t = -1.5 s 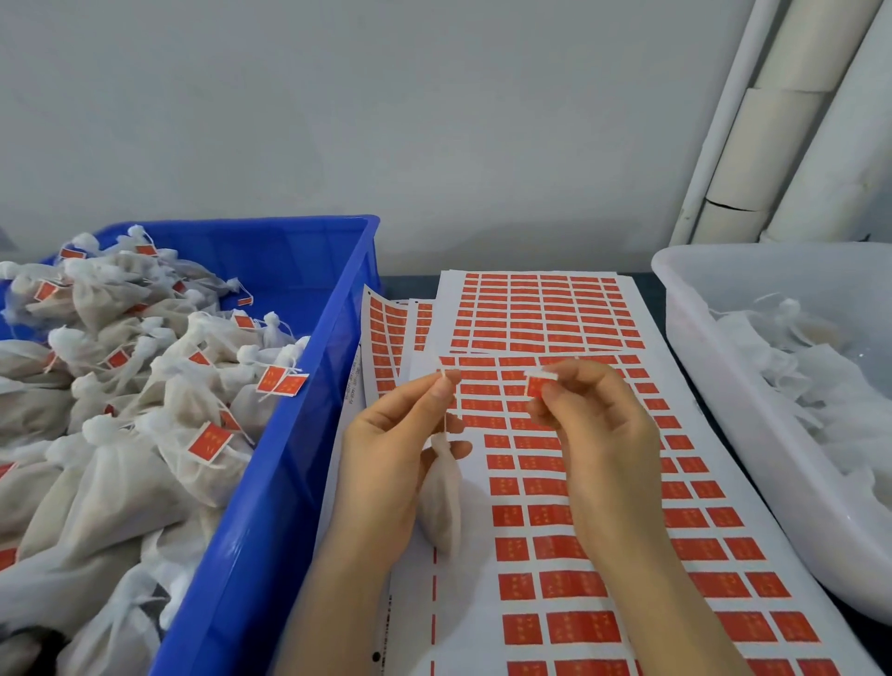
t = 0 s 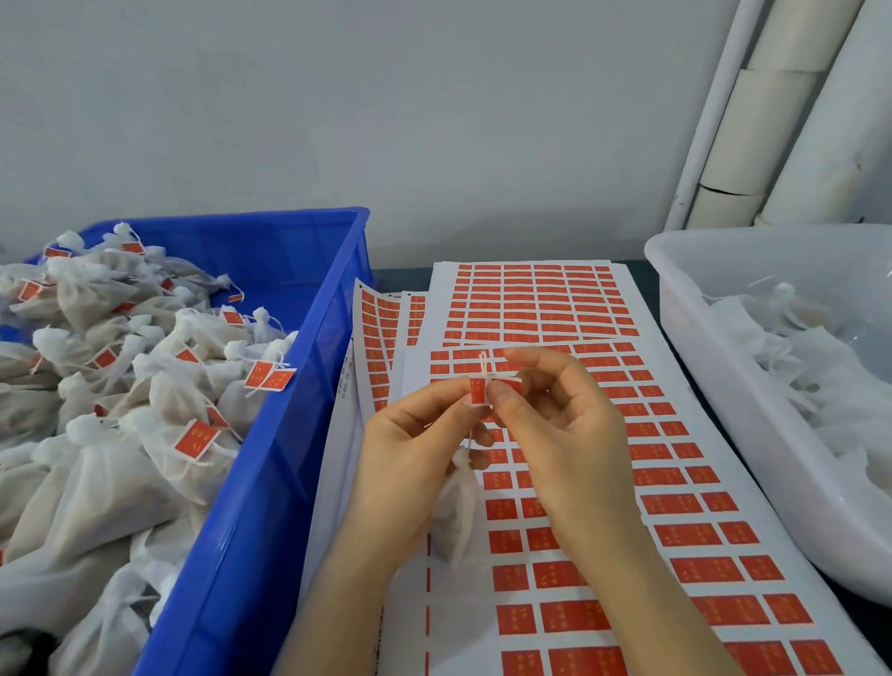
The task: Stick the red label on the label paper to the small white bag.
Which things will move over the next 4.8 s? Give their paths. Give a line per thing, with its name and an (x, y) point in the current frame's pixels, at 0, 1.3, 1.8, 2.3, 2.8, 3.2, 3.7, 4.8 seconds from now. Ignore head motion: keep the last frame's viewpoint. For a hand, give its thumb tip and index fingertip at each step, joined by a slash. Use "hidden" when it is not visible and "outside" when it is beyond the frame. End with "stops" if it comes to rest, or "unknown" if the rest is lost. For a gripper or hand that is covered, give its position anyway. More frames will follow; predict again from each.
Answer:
small white drawstring bag: (454, 507) (450, 531) (451, 530) (474, 514) (463, 512) (454, 511) (459, 513) (463, 511)
red label: (482, 390) (493, 408) (484, 407) (499, 382) (495, 383) (475, 387) (486, 390) (480, 397)
left hand: (478, 391)/(497, 374) (497, 398)/(509, 432) (488, 396)/(497, 418) (507, 401)/(489, 369) (490, 407)/(491, 377) (462, 385)/(473, 382) (474, 385)/(487, 389) (464, 385)/(471, 380)
right hand: (491, 387)/(504, 354) (507, 386)/(503, 389) (492, 399)/(492, 392) (511, 376)/(509, 400) (496, 392)/(491, 379) (475, 398)/(494, 375) (491, 386)/(513, 360) (483, 388)/(485, 388)

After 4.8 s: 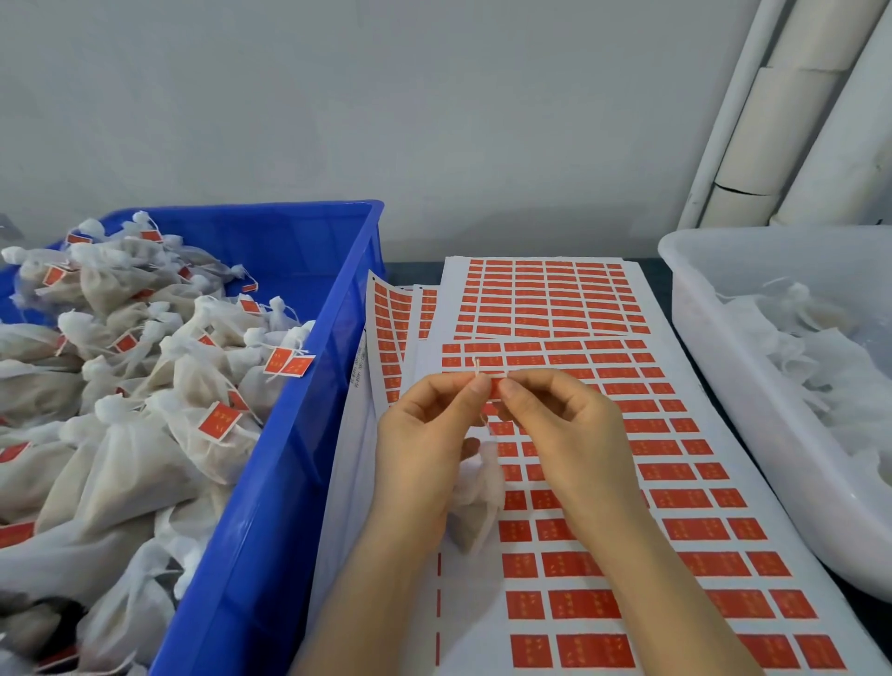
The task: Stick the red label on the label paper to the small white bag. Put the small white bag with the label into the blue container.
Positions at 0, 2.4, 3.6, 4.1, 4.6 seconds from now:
small white drawstring bag: (475, 499) (202, 375) stops
small white drawstring bag: hidden hidden (810, 274) (485, 367) (470, 408)
left hand: (479, 375)/(485, 371) (430, 375)/(474, 400) (453, 387)/(481, 406) (471, 378)/(449, 336) (447, 372)/(456, 368)
right hand: (498, 379)/(500, 379) (460, 195)/(441, 211) (849, 229)/(836, 253) (503, 338)/(489, 320) (503, 362)/(503, 345)

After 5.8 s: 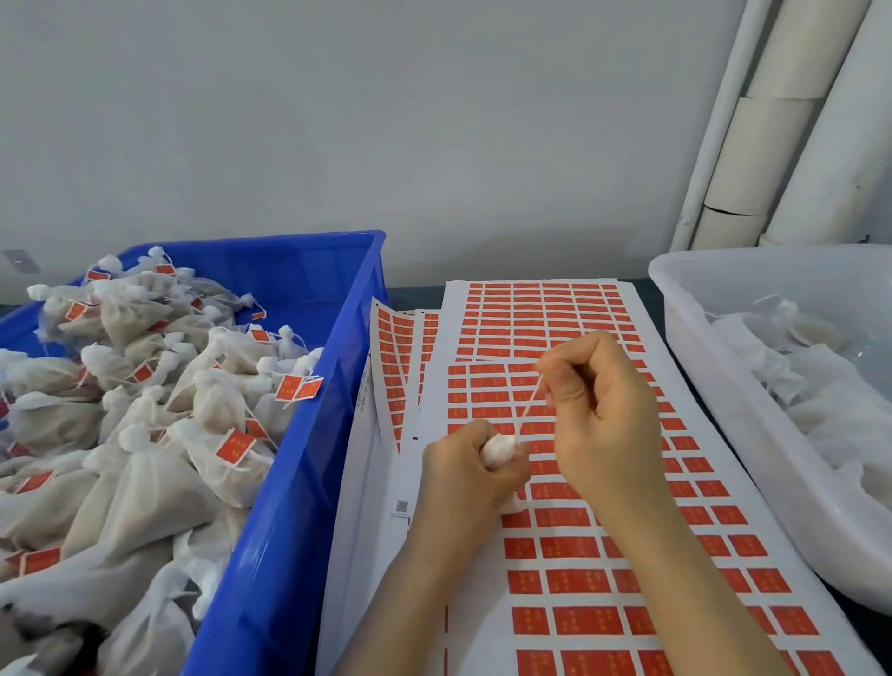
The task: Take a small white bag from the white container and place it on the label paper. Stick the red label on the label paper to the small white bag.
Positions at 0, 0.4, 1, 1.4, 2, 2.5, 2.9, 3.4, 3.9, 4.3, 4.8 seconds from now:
small white drawstring bag: (502, 457) (509, 457) (510, 448) (506, 443) (494, 430) (464, 442) (466, 441) (476, 446) (481, 472) (481, 445) (469, 449)
left hand: (530, 444)/(511, 459) (543, 442)/(534, 430) (518, 430)/(537, 449) (538, 436)/(528, 417) (469, 412)/(512, 404) (477, 431)/(491, 454) (474, 451)/(458, 439) (476, 446)/(472, 426) (476, 439)/(471, 422) (474, 418)/(449, 379) (461, 408)/(464, 393)
right hand: (548, 356)/(540, 367) (566, 344)/(546, 359) (543, 359)/(523, 371) (548, 351)/(525, 360) (506, 386)/(506, 378) (481, 449)/(480, 444) (465, 465)/(465, 463) (476, 455)/(472, 454) (467, 437)/(459, 428) (467, 419)/(469, 419) (461, 442)/(460, 434)

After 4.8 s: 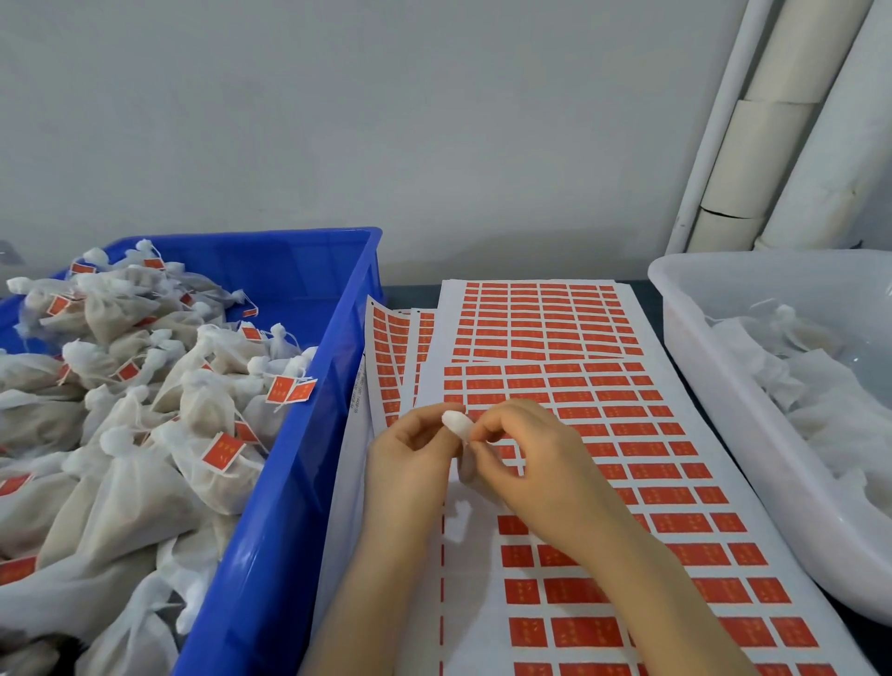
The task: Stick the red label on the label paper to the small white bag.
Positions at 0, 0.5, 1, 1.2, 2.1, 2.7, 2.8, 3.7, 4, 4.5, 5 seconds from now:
small white drawstring bag: (467, 453) (470, 458) (473, 460) (469, 462) (477, 473) (471, 472) (471, 474) (490, 484) (500, 474) (503, 487) (486, 491)
left hand: (459, 411)/(462, 395) (448, 404)/(459, 384) (449, 407)/(465, 402) (442, 400)/(457, 391) (458, 422)/(466, 419) (449, 414)/(464, 421) (455, 411)/(461, 419) (471, 424)/(484, 431) (483, 433)/(497, 426) (489, 436)/(510, 442) (469, 413)/(489, 411)
right hand: (458, 446)/(458, 438) (456, 440)/(456, 439) (464, 438)/(461, 428) (470, 439)/(465, 432) (474, 432)/(472, 433) (471, 439)/(466, 430) (473, 440)/(464, 433) (503, 439)/(492, 426) (493, 434)/(485, 426) (502, 403)/(477, 402) (498, 402)/(474, 402)

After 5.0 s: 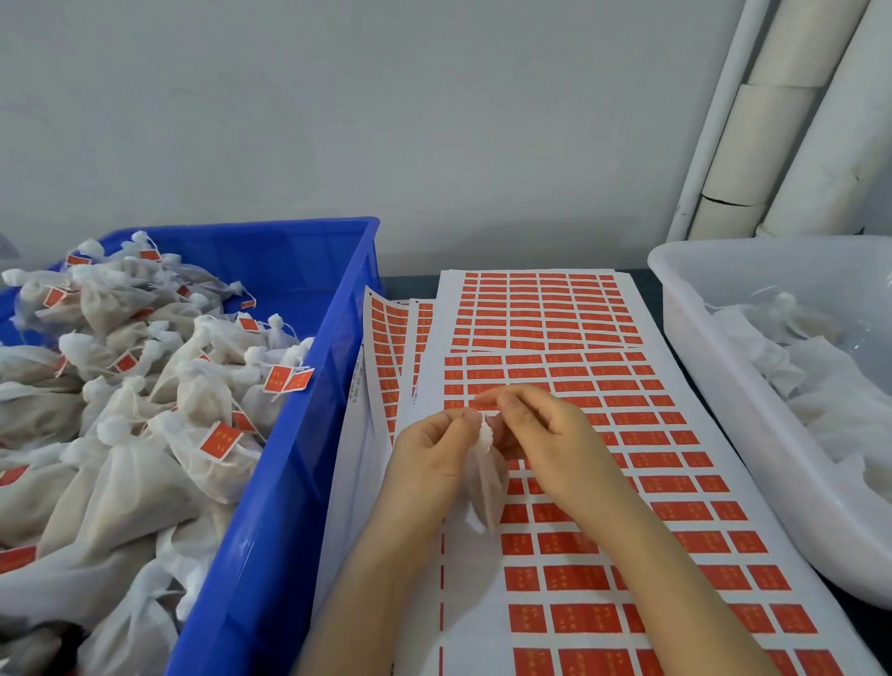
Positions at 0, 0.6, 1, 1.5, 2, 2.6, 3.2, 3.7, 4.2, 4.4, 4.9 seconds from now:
small white drawstring bag: (485, 479) (486, 477) (492, 477) (503, 468) (497, 440) (494, 450) (507, 510) (477, 506) (447, 499) (447, 499) (447, 485)
sheet of red labels: (602, 506) (602, 506) (602, 506) (602, 506) (602, 506) (602, 506) (602, 506) (602, 506) (602, 502) (602, 503) (599, 471)
left hand: (468, 402)/(487, 399) (480, 399)/(487, 402) (487, 398)/(496, 398) (502, 393)/(505, 394) (533, 427)/(529, 399) (521, 429)/(525, 428) (544, 418)/(541, 401) (450, 422)/(453, 428) (403, 408)/(408, 409) (403, 410)/(406, 408) (419, 394)/(419, 391)
right hand: (496, 391)/(472, 391) (488, 409)/(487, 416) (485, 397)/(484, 396) (517, 387)/(502, 397) (549, 382)/(534, 383) (549, 384)/(544, 392) (536, 373)/(516, 378) (484, 421)/(520, 367) (470, 450)/(518, 369) (476, 449)/(522, 366) (489, 398)/(511, 343)

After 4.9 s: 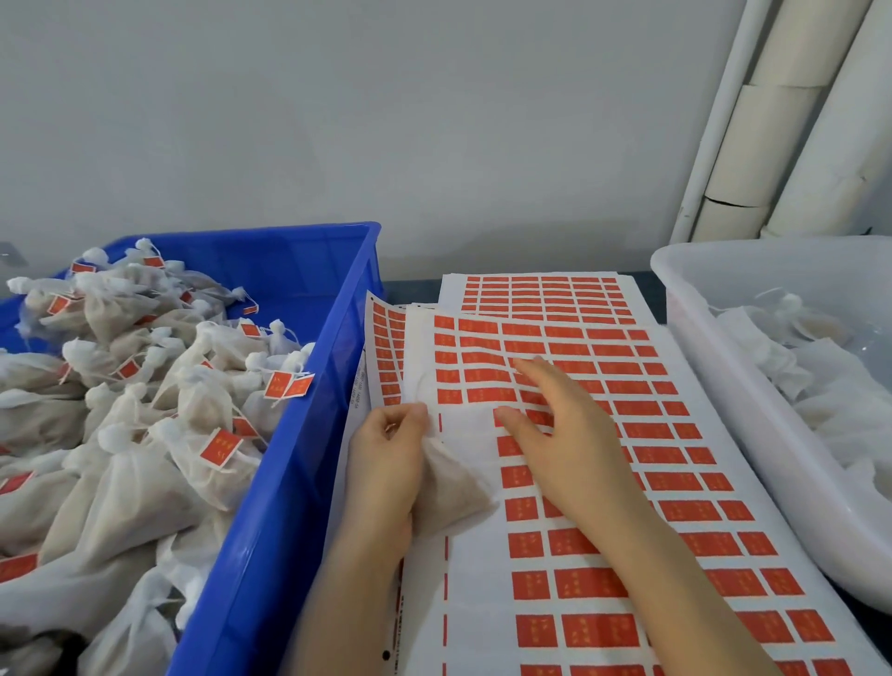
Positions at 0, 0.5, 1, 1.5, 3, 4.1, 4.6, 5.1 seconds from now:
small white drawstring bag: (449, 491) (447, 484) (445, 486) (458, 485) (455, 499) (495, 518) stops
red label: hidden hidden (457, 405) (472, 405) (554, 395) (513, 412) stops
sheet of red labels: (602, 477) (595, 470) (583, 464) (585, 467) (591, 498) stops
left hand: (420, 399)/(420, 396) (423, 391)/(424, 390) (418, 398)/(418, 396) (445, 397)/(443, 399) (441, 395)/(439, 394) (501, 410)/(514, 400) (506, 414)/(517, 398) (505, 409)/(523, 398)
right hand: (490, 403)/(512, 347) (510, 418)/(499, 362) (507, 412)/(510, 371) (450, 422)/(460, 394) (571, 388)/(557, 389) (521, 414)/(519, 371) (514, 415)/(517, 371) (524, 415)/(521, 371)

